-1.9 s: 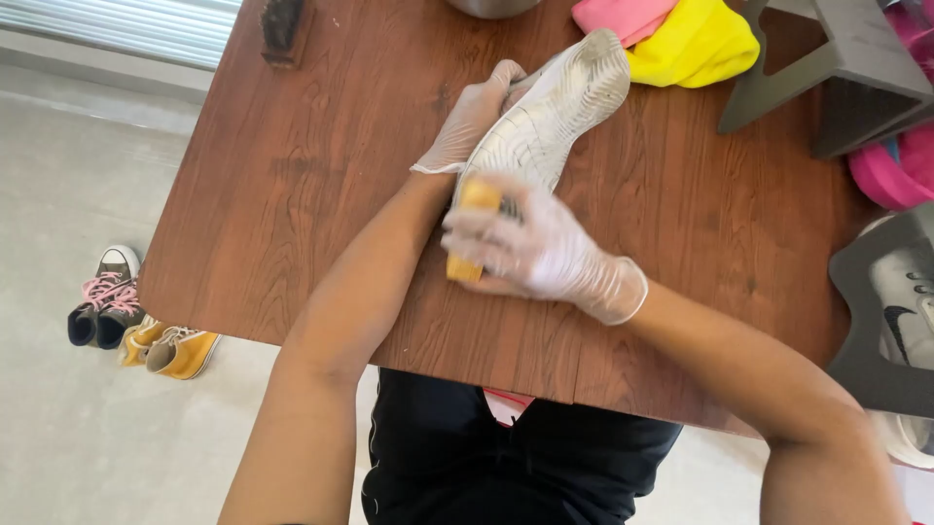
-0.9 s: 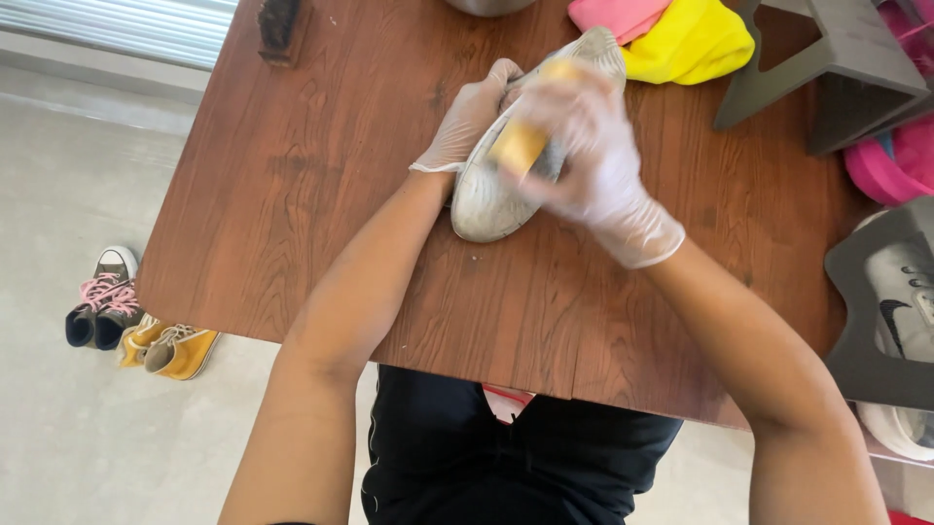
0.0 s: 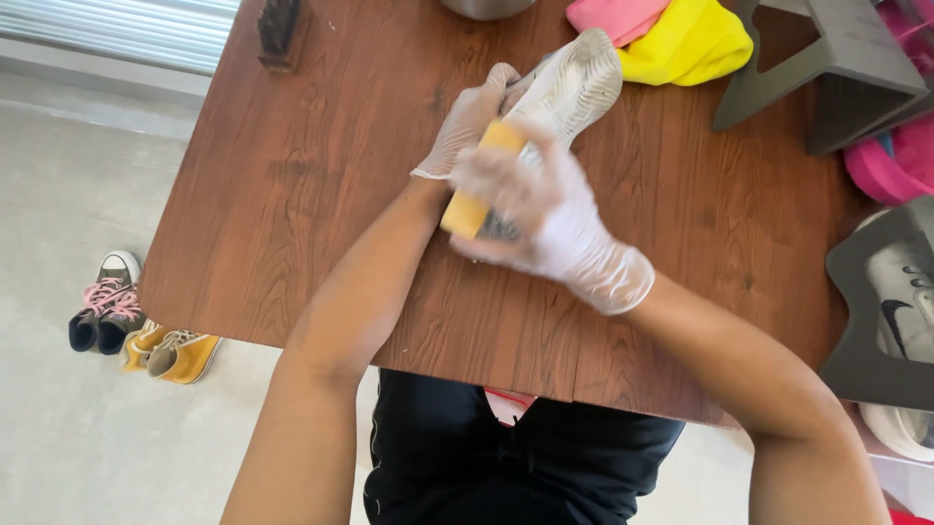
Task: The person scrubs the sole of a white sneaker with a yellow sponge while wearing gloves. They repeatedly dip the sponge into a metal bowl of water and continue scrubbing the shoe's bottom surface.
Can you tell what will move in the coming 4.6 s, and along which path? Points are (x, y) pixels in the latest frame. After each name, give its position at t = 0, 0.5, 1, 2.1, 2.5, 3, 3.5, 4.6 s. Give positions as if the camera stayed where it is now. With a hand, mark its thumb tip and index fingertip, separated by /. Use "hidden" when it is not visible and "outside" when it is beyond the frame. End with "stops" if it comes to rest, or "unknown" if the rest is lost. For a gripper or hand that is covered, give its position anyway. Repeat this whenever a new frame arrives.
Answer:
white sneaker: (537, 128) (538, 147) (538, 140) stops
yellow wooden brush with blue bristles: (483, 178) (565, 93) (536, 136) (471, 238) (526, 132) (516, 142) (538, 144) (561, 210)
left hand: (509, 77)/(515, 107) (526, 101)/(515, 99) (519, 108)/(517, 101) (508, 85)/(520, 108) (507, 85)/(514, 109) (508, 82)/(520, 108) (510, 87)/(517, 111) (522, 103)/(511, 97)
right hand: (448, 234)/(457, 170) (522, 129)/(559, 72) (498, 178)/(522, 122) (456, 276)/(449, 234) (480, 186)/(502, 131) (481, 200)/(491, 153) (502, 194)/(517, 145) (535, 249)/(562, 212)

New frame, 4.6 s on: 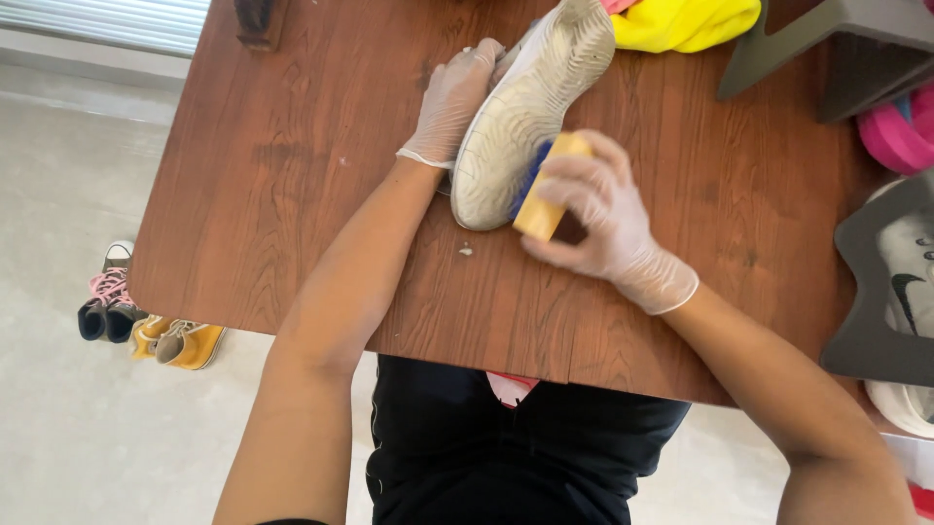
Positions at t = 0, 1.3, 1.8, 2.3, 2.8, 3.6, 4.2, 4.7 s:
white sneaker: (528, 111) (488, 146) (488, 145) (472, 162) (463, 108) (533, 130) (524, 130) (507, 164)
yellow wooden brush with blue bristles: (549, 187) (662, 100) (681, 98) (690, 98) (727, 76) (711, 86) (624, 106) (645, 88)
left hand: (511, 75)/(499, 69) (440, 114)/(422, 135) (427, 29)/(435, 26) (478, 74)/(465, 71) (418, 75)/(407, 19) (472, 197)/(475, 112) (463, 79)/(477, 105) (499, 122)/(505, 117)
right hand: (524, 229)/(549, 189) (650, 114)/(686, 82) (686, 104)/(706, 73) (701, 102)/(712, 74) (750, 78)/(755, 62) (691, 110)/(733, 72) (590, 143)/(625, 102) (603, 121)/(646, 77)

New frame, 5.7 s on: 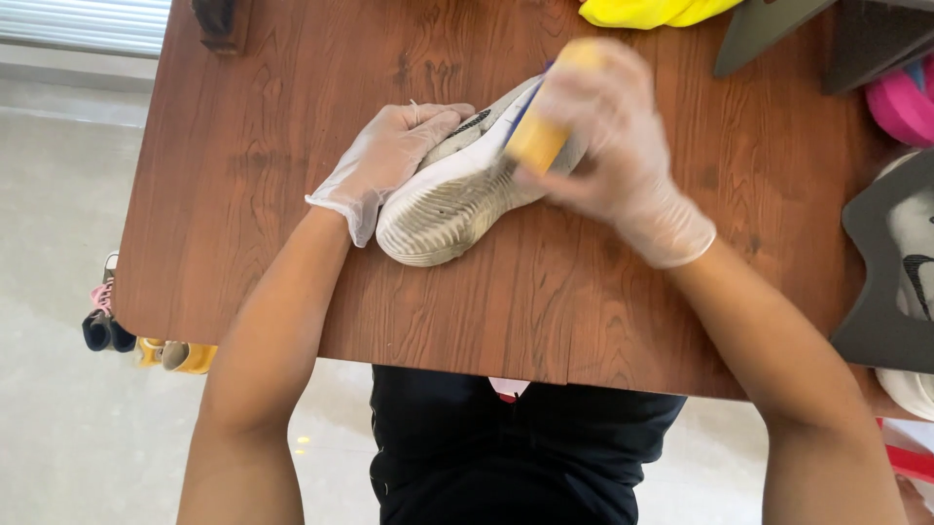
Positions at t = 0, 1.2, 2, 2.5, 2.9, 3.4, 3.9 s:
yellow wooden brush with blue bristles: (555, 108) (578, 70) (584, 70) (569, 60) (535, 99) (570, 72) (580, 63)
right hand: (513, 166)/(542, 104) (538, 92)/(577, 41) (557, 88)/(585, 42) (539, 83)/(560, 42) (499, 141)/(516, 95) (532, 97)/(556, 53) (539, 102)/(565, 43)

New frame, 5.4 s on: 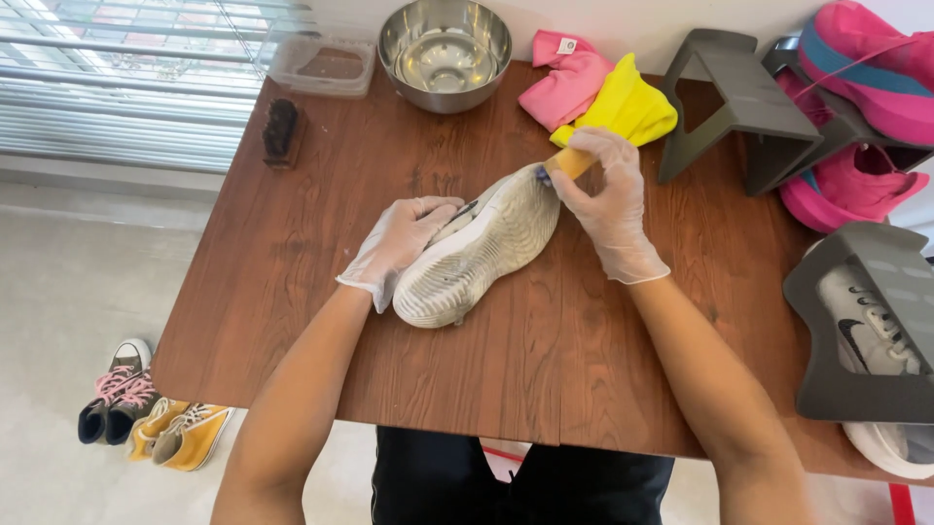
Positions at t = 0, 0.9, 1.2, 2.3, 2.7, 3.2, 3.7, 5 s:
yellow wooden brush with blue bristles: (572, 159) (573, 159) (520, 207) (577, 165) (569, 156) (568, 157) stops
right hand: (545, 175)/(568, 141) (546, 172)/(568, 144) (485, 244)/(502, 211) (565, 149)/(571, 139) (557, 149)/(562, 137) (550, 155)/(558, 139) (534, 163)/(544, 142) (538, 172)/(555, 142)

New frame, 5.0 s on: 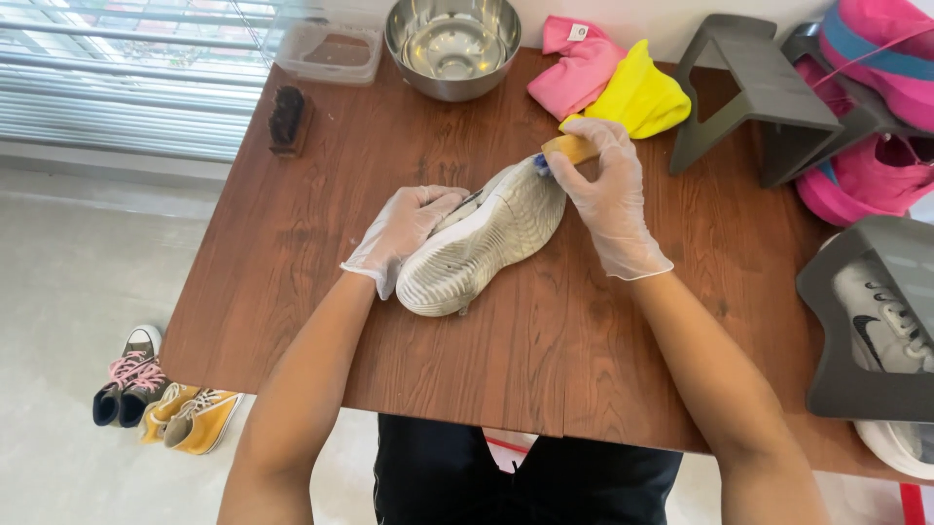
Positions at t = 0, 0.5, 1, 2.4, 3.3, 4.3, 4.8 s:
yellow wooden brush with blue bristles: (571, 149) (570, 146) (537, 176) (558, 153) (582, 152) (565, 168) (530, 186)
right hand: (545, 160)/(562, 130) (543, 158)/(561, 127) (506, 197)/(523, 156) (529, 168)/(544, 137) (572, 142)/(587, 122) (535, 186)/(556, 153) (501, 219)/(516, 179)

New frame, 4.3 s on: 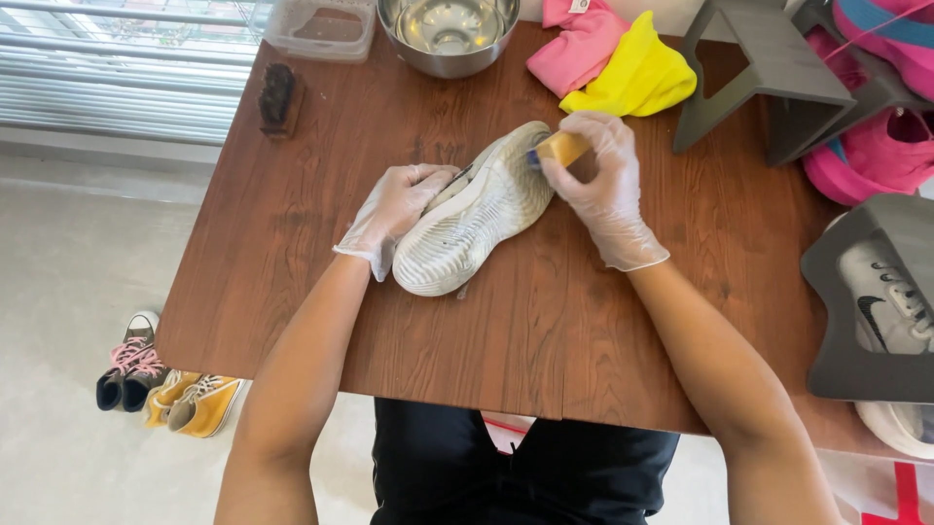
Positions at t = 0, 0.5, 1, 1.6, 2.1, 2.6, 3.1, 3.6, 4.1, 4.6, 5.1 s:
yellow wooden brush with blue bristles: (563, 147) (527, 167) (602, 108) (543, 139) (508, 174) (576, 126) (532, 151) (537, 147) (581, 131) (520, 155) (531, 163)
right hand: (533, 166)/(555, 132) (497, 201)/(513, 160) (651, 78)/(611, 89) (515, 157)/(534, 120) (476, 207)/(499, 156) (563, 127)/(577, 105) (502, 174)/(520, 129) (507, 173)/(527, 131) (576, 118)/(587, 106) (492, 188)/(504, 149) (497, 199)/(520, 153)

